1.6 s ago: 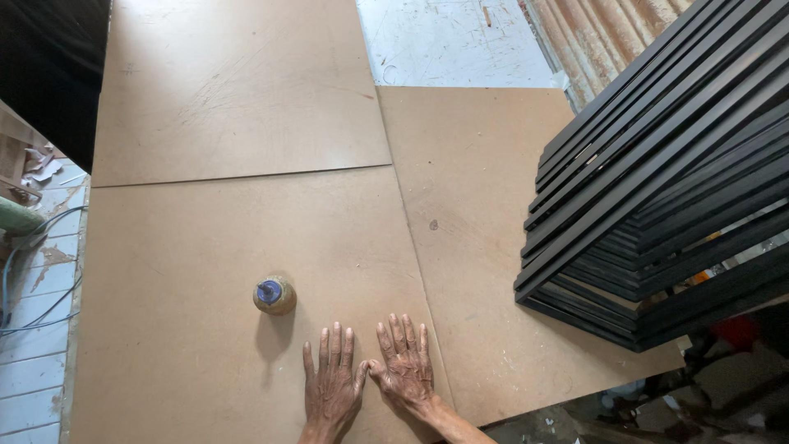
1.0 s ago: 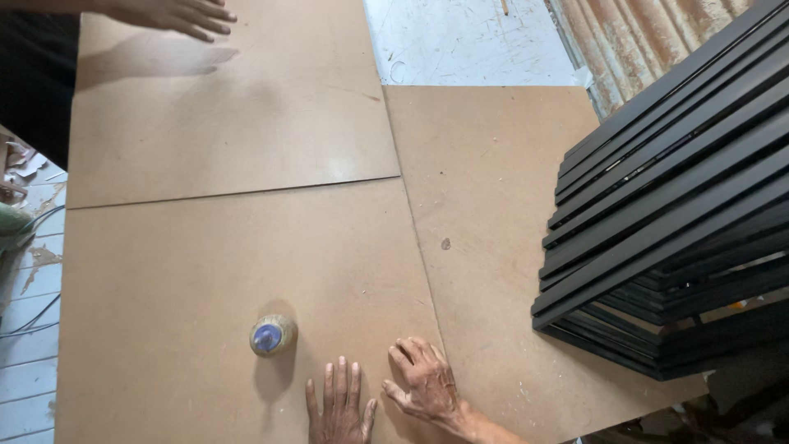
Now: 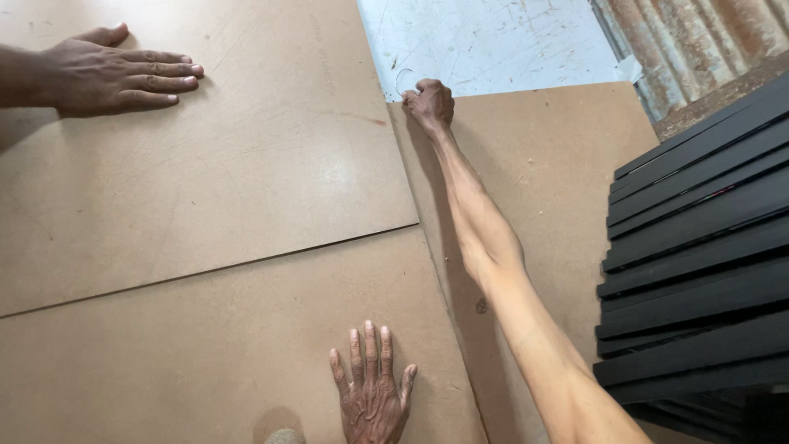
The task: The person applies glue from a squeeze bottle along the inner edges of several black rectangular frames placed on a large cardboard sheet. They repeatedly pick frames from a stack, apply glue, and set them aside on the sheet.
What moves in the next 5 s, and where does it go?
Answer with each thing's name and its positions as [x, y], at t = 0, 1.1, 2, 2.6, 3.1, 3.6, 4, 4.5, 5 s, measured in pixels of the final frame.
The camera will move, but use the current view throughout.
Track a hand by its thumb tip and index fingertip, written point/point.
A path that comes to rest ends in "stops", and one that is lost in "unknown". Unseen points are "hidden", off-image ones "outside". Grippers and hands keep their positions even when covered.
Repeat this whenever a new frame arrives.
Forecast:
large brown cardboard sheet: [247, 382] [247, 382] [247, 382] [247, 382] [247, 382] [247, 382] [274, 332] [292, 335] [326, 406]
small scrap of clear tape: [402, 83] [402, 79] [415, 78] outside hidden hidden hidden hidden hidden
left hand: [413, 367]/[383, 328] [415, 371]/[386, 332] [418, 369]/[388, 330] [411, 340]/[385, 306] unknown
right hand: [401, 87]/[407, 98] [385, 82]/[395, 64] [417, 73]/[411, 79] outside outside outside outside/[499, 428] outside outside

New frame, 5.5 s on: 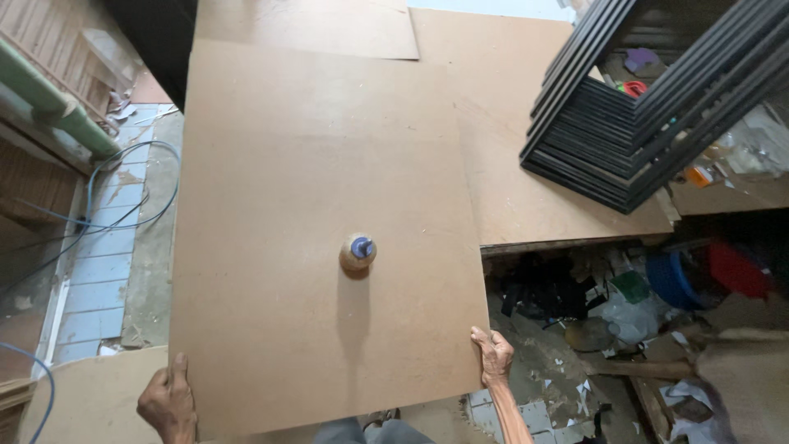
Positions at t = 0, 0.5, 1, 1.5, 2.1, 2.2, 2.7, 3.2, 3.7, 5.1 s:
glue squeeze bottle with blue nozzle: [357, 255] [357, 255] [357, 255] [357, 255] [357, 255] [357, 255] [416, 176] [619, 259] [727, 297] [345, 95]
large brown cardboard sheet: [323, 222] [322, 169] [323, 140] [315, 141] [307, 135] [309, 149] stops
black rectangular frame: hidden hidden hidden hidden hidden hidden hidden hidden [676, 75] [354, 182]
left hand: [182, 352]/[184, 373] [180, 261]/[174, 288] [204, 276]/[177, 271] [188, 271]/[173, 273] [191, 268]/[181, 255] [233, 232]/[198, 222] [419, 194]/[400, 170] [557, 119]/[585, 108] [574, 98]/[574, 81] [295, 259]/[265, 251]
right hand: [475, 329]/[476, 334] [463, 248]/[463, 250] [466, 277]/[482, 252] [460, 281]/[472, 244] [455, 280]/[467, 243] [459, 271]/[470, 241] [486, 225]/[448, 230] [619, 277]/[594, 257] [746, 326]/[715, 295] [377, 146]/[367, 116]

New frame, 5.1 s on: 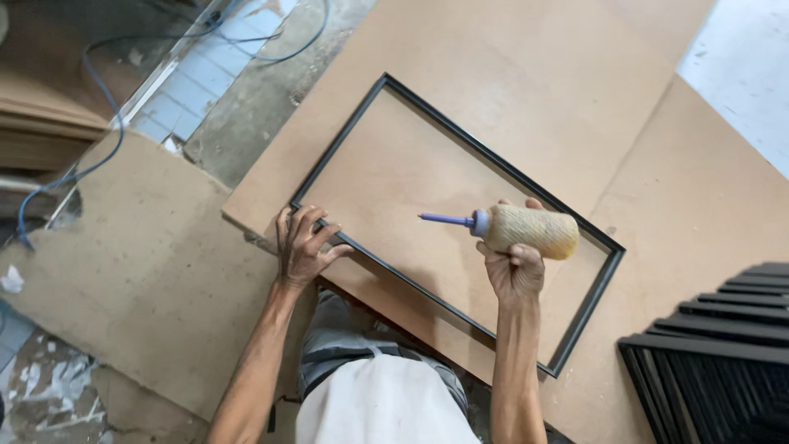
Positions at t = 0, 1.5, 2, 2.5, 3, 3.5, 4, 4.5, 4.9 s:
glue squeeze bottle with blue nozzle: [528, 231] [401, 174] [445, 115] [434, 125] [575, 230] [684, 303] [601, 349] [587, 439] [504, 295]
left hand: [351, 251]/[332, 224] [343, 246]/[299, 220] [343, 251]/[299, 227] [343, 252]/[299, 227] [317, 245]/[283, 212] [293, 223]/[265, 185] [301, 247]/[275, 202] [304, 253]/[277, 216] [334, 246]/[298, 198]
right hand: [509, 250]/[528, 205] [388, 196]/[409, 157] [429, 132]/[454, 98] [410, 137]/[445, 105] [550, 223]/[587, 215] [659, 287]/[685, 288] [577, 340]/[619, 332] [559, 424]/[597, 411] [486, 317]/[496, 281]

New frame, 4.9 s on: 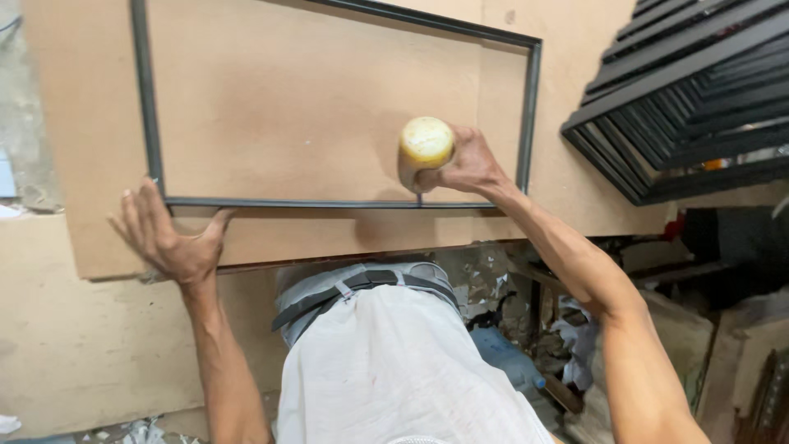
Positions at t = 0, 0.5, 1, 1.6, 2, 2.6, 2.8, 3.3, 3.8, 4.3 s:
glue squeeze bottle with blue nozzle: [424, 150] [172, 116] [483, 176] [600, 219] [575, 254] [655, 324] [685, 301] [663, 231] [419, 81] [252, 86]
black rectangular frame: [341, 105] [341, 105] [341, 105] outside outside hidden hidden hidden hidden hidden
black rectangular frame: hidden hidden hidden hidden hidden [600, 74] [468, 65] [338, 95] stops
left hand: [234, 208]/[150, 185] [242, 203]/[120, 184] [253, 210]/[185, 168] [381, 65]/[370, 3] [652, 78]/[683, 81] [541, 111]/[561, 152] [513, 135]/[550, 167] [420, 7]/outside [267, 187]/[245, 170] [221, 170]/[147, 173]
right hand: [420, 182]/[412, 140] [175, 166]/[166, 105] [471, 190]/[478, 164] [594, 227]/[596, 215] [587, 262]/[575, 237] [657, 335]/[654, 306] [681, 320]/[676, 288] [664, 247]/[653, 211] [411, 100]/[414, 83] [255, 102]/[254, 101]

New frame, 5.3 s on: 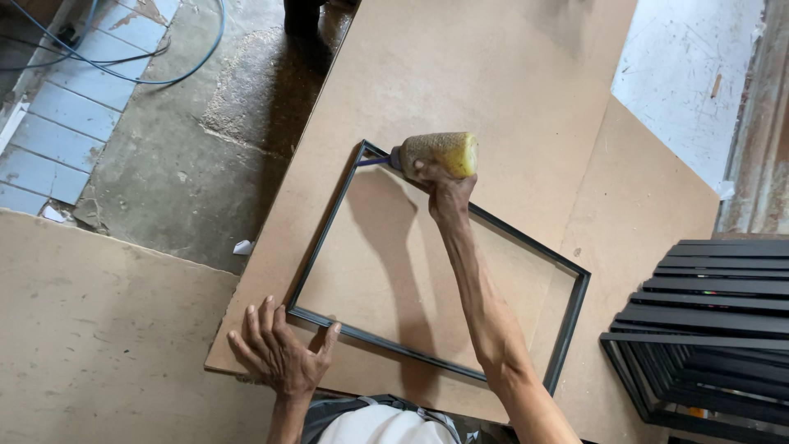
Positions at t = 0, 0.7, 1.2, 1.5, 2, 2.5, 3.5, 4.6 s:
glue squeeze bottle with blue nozzle: [436, 157] [498, 228] [610, 289] [617, 300] [582, 404] [578, 398] [374, 272] outside
left hand: [335, 325]/[282, 306] [326, 321]/[277, 289] [292, 319]/[242, 289] [291, 320]/[235, 283] [301, 339]/[246, 307] [309, 342]/[259, 301] [332, 315]/[262, 289] [685, 321]/[684, 314]
right hand: [422, 167]/[432, 146] [472, 227]/[507, 208] [594, 284]/[607, 281] [596, 288]/[625, 286] [563, 393]/[595, 386] [560, 398]/[580, 380] [361, 301]/[366, 273] outside

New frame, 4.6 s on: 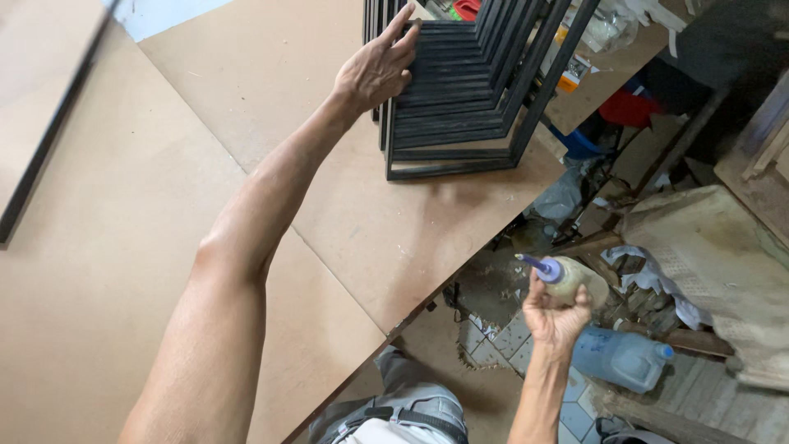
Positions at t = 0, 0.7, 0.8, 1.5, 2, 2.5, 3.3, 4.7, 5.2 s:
glue squeeze bottle with blue nozzle: [572, 282] [538, 235] [466, 226] [147, 343] [111, 412] [68, 362] [105, 288] [414, 302] [259, 322]
black rectangular frame: hidden [149, 294] [185, 316] [181, 338] stops
left hand: [391, 80]/[387, 76] [276, 370]/[284, 354] [284, 365]/[286, 350] outside outside outside outside outside outside
right hand: [579, 286]/[563, 260] [539, 252]/[514, 221] [469, 244]/[449, 213] [154, 353]/[157, 351] [125, 419]/[115, 414] [74, 378]/[62, 357] [100, 314]/[79, 272] [405, 312]/[400, 277] [277, 349]/[245, 315]

